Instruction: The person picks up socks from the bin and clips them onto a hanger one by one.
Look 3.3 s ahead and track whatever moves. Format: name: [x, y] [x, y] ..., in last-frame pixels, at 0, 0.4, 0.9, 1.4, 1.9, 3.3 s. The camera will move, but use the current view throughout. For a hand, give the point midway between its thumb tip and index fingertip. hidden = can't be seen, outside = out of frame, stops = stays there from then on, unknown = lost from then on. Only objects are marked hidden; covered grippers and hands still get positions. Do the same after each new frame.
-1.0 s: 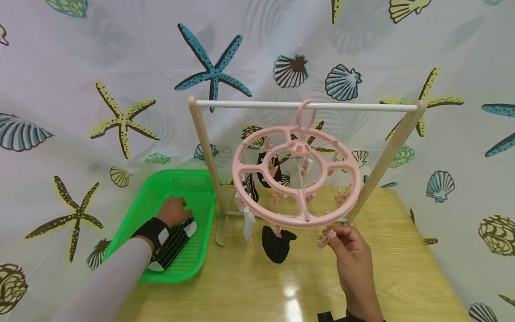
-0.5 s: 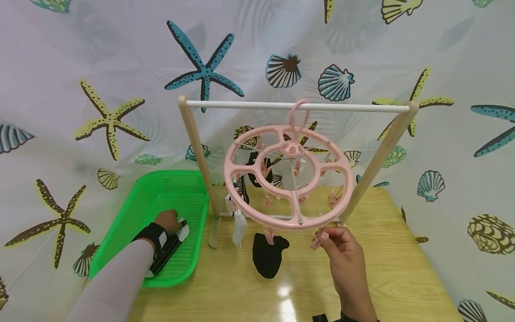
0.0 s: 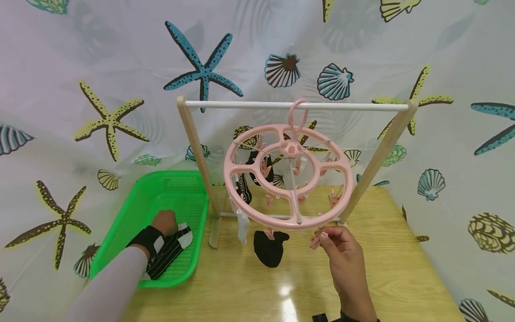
black striped sock with white cuff: [170, 250] [172, 242] [203, 240] [261, 253] [294, 263] [296, 258]
left hand: [179, 224] [183, 216] [206, 224] [261, 241] [292, 250] [298, 244]
right hand: [321, 228] [320, 228] [317, 230] [316, 231] [314, 231] [310, 225]

